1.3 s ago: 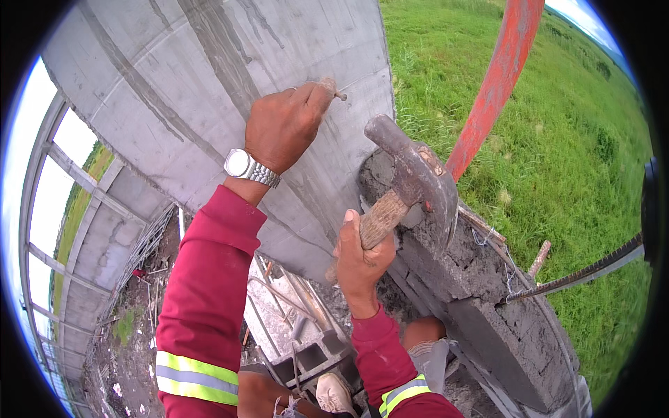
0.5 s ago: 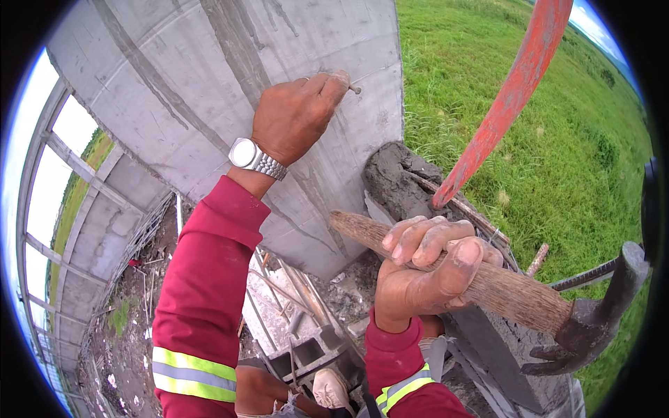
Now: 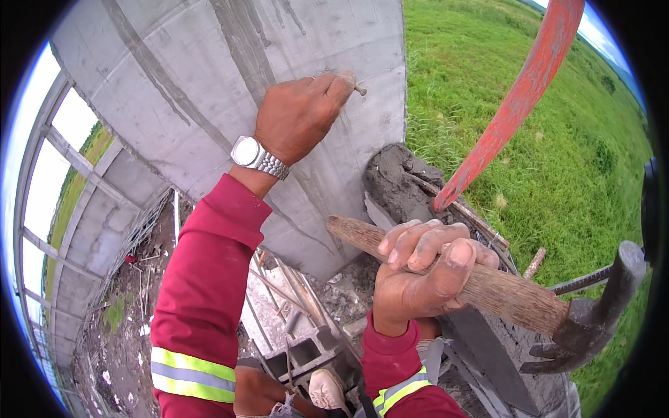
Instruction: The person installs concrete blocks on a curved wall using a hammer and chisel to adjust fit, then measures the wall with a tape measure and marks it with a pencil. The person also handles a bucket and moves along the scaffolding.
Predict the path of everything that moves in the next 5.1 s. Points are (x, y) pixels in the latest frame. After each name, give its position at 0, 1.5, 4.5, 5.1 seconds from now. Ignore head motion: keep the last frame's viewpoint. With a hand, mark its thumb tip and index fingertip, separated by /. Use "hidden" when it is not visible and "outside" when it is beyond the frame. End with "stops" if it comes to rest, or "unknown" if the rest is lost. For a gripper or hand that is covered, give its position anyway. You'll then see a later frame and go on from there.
claw hammer with wooden handle: (508, 297) (507, 299) (308, 373) (308, 373)
right hand: (441, 253)/(434, 245) (451, 245)/(443, 259) (409, 376)/(411, 373) (467, 394)/(467, 394)

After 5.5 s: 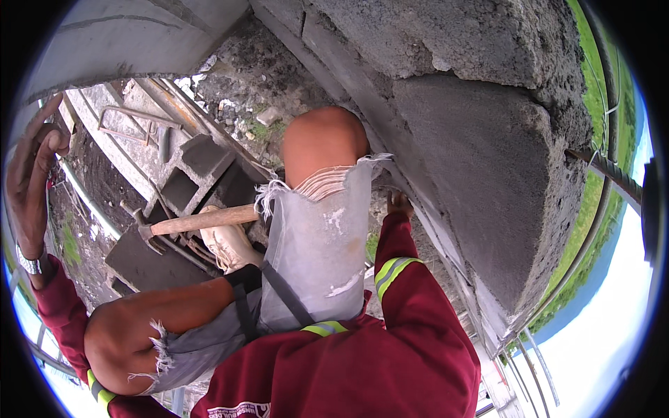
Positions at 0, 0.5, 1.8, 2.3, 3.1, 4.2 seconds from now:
left hand: (52, 135)/(53, 101) (76, 134)/(84, 105) (111, 133)/(121, 108) (187, 166)/(225, 117) (131, 80)/(157, 78) unknown
right hand: (411, 196)/(409, 191) (403, 190)/(405, 188) (386, 167)/(380, 163) (417, 217)/(405, 210) outside/(199, 312) unknown

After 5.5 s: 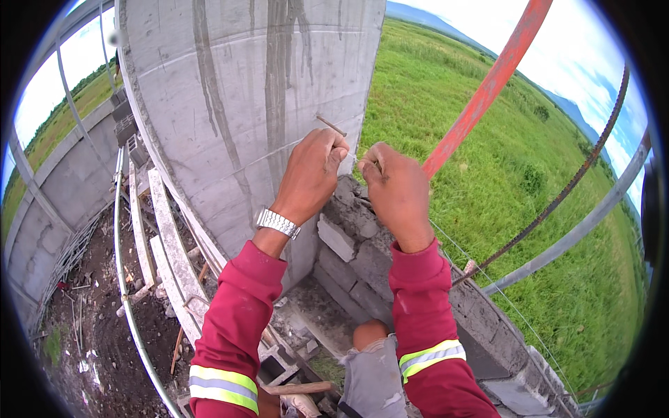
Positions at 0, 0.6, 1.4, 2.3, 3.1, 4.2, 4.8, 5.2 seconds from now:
thin white string line: (455, 246) (452, 232) (443, 226) (448, 202) (458, 202) (458, 209) (473, 215) (472, 223)
left hand: (342, 149)/(338, 146) (348, 128)/(341, 124) (336, 127)/(339, 122) (325, 128)/(330, 123) (330, 100)/(336, 91) (316, 113)/(325, 108) (327, 103)/(331, 102) (321, 113)/(318, 116)
right hand: (366, 161)/(374, 165) (380, 154)/(385, 158) (364, 149)/(369, 151) (364, 128)/(362, 131) (341, 113)/(336, 115) (332, 108)/(334, 110) (314, 108)/(322, 103) (329, 114)/(321, 110)

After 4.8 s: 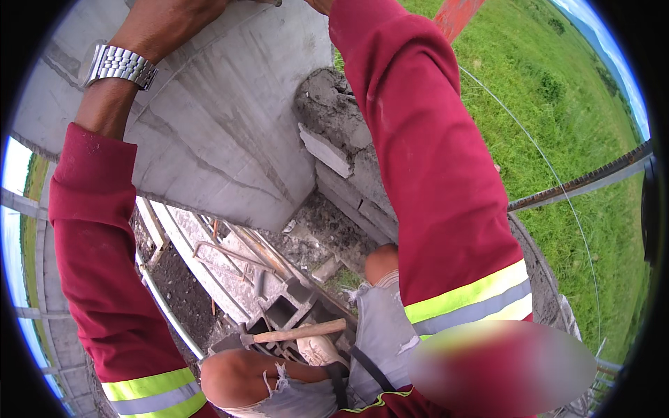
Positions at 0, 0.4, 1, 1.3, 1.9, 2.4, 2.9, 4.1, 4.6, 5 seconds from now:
thin white string line: (512, 117) (512, 130) (509, 130) (508, 130) (503, 139) (504, 144) (503, 147) (440, 133) (424, 147) (412, 127)
right hand: outside outside (291, 3)/(270, 6) (293, 3)/(270, 5) (256, 4)/(257, 10) (259, 5)/(272, 10) (252, 3)/(268, 3) (316, 101)/(328, 67) (338, 40)/(341, 29) (321, 31)/(319, 34)

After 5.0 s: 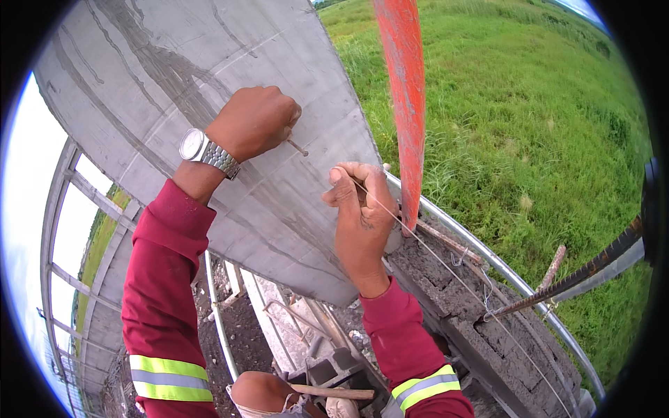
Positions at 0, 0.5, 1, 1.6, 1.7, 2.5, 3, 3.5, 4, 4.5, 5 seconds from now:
thin white string line: (418, 239) (405, 207) (400, 191) (398, 197) (399, 196) (391, 202) (389, 200) (391, 197) (541, 353) (410, 197) (418, 202)
left hand: (283, 127)/(275, 125) (285, 121)/(281, 114) (289, 116)/(288, 110) (289, 118)/(288, 114) (287, 119)/(284, 116) (284, 128)/(287, 126) (280, 151)/(279, 160) (289, 140)/(318, 157) (307, 152)/(317, 160) (306, 172)/(294, 145) (316, 148)/(314, 137)
right hand: (336, 174)/(337, 174) (317, 144)/(321, 148) (310, 139)/(311, 136) (301, 142)/(304, 139) (301, 142)/(303, 139) (307, 160)/(313, 146) (329, 171)/(334, 162) (335, 182)/(348, 165) (309, 332)/(311, 325) (320, 390)/(322, 384) (320, 391)/(321, 383)

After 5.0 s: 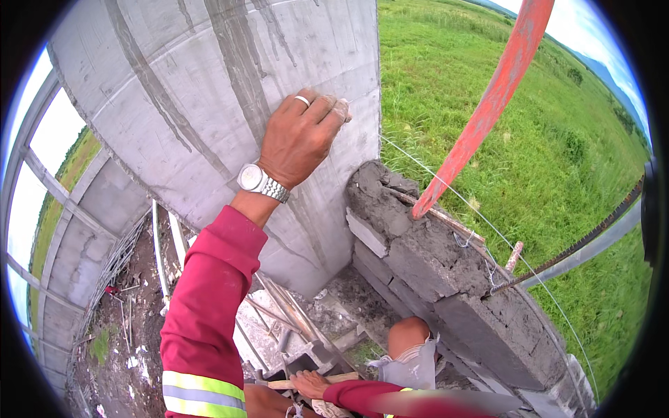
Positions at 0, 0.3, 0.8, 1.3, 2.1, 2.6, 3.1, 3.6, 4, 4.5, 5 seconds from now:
claw hammer with wooden handle: (305, 382) (313, 382) (313, 382) (313, 382) (307, 384) (306, 389) (348, 303) (375, 208) (408, 242) (421, 253) (421, 252)
thin white string line: (444, 184) (442, 197) (437, 182) (430, 182) (439, 183) (434, 204) (439, 179) (469, 199) (430, 164) stops
left hand: (340, 119)/(344, 106) (330, 119)/(341, 107) (323, 119)/(338, 102) (316, 121)/(330, 109) (328, 120)/(337, 108) (326, 126)/(335, 108) (329, 119)/(337, 108) (323, 118)/(336, 110) (327, 118)/(337, 104) stops
right hand: (299, 388)/(298, 379) (277, 329)/(283, 327) (360, 118)/(354, 119) (355, 113)/(348, 114) (299, 388)/(301, 381) (293, 394)/(294, 382) (329, 327)/(332, 315) (338, 209)/(341, 213) (355, 219)/(356, 222) (363, 224)/(364, 224) (365, 221)/(366, 218)

